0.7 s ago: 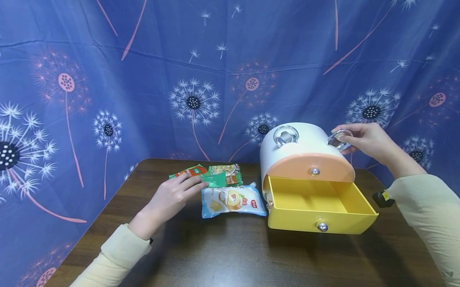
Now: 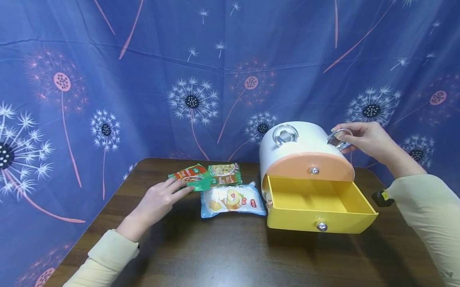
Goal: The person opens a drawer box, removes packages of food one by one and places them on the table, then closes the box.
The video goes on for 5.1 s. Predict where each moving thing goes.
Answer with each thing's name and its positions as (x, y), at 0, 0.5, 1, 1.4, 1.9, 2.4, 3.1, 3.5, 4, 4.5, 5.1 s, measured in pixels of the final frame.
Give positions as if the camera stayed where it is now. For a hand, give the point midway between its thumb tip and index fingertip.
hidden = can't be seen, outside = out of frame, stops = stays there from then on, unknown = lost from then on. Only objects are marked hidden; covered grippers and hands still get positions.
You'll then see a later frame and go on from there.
green food pouch: (195, 185) (189, 188) (185, 193) (186, 194) (184, 195) (180, 195) (177, 195) (178, 195) (167, 202) stops
left hand: (187, 191) (181, 196) (179, 199) (178, 201) (180, 204) (180, 207) (178, 211) (182, 211) (194, 210) (208, 208) (222, 209)

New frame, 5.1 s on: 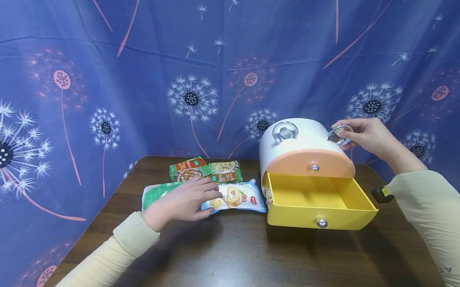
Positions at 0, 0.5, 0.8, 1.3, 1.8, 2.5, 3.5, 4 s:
left hand: (222, 205) (234, 207) (243, 208) (256, 205) (280, 208) (314, 220) (338, 239) (342, 233)

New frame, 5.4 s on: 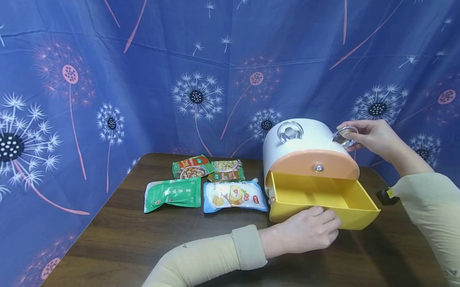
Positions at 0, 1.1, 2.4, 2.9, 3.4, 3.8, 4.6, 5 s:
yellow drawer: (321, 203) (317, 195) (313, 188) stops
left hand: (339, 230) (331, 211) (328, 199) (325, 194) (326, 193) (326, 196) (326, 206) (322, 216)

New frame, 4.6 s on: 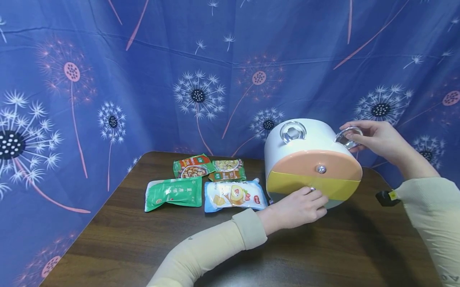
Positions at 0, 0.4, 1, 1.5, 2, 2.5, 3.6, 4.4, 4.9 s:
left hand: (328, 208) (324, 217) (319, 216) (319, 216) (319, 215) (319, 215) (320, 216) (321, 217) (323, 221)

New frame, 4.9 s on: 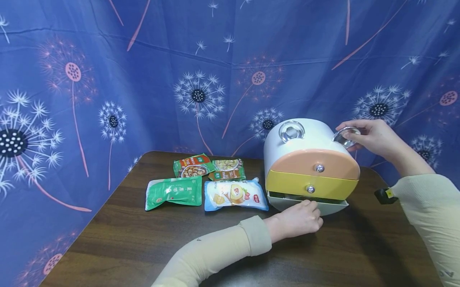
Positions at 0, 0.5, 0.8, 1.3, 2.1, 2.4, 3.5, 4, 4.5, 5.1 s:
gray-green drawer: (322, 207) (322, 210) (322, 211) (320, 212) (317, 215) (317, 216) (315, 218) stops
left hand: (322, 220) (324, 224) (325, 227) (327, 234) (328, 238) (329, 241) (331, 248) (335, 246) (332, 222) (326, 219)

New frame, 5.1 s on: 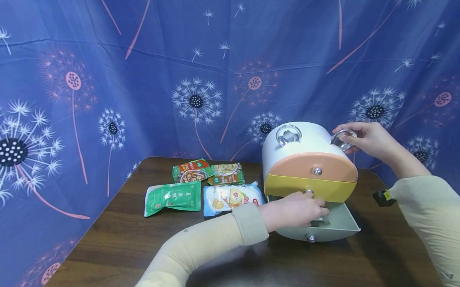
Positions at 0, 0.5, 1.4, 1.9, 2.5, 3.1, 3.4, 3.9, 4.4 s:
clear plastic food packet: (319, 220) (317, 219) (317, 214) (315, 210) (311, 208) (309, 207) (308, 208) (309, 211) (310, 215)
left hand: (324, 222) (321, 222) (324, 223) (318, 220) (322, 215) stops

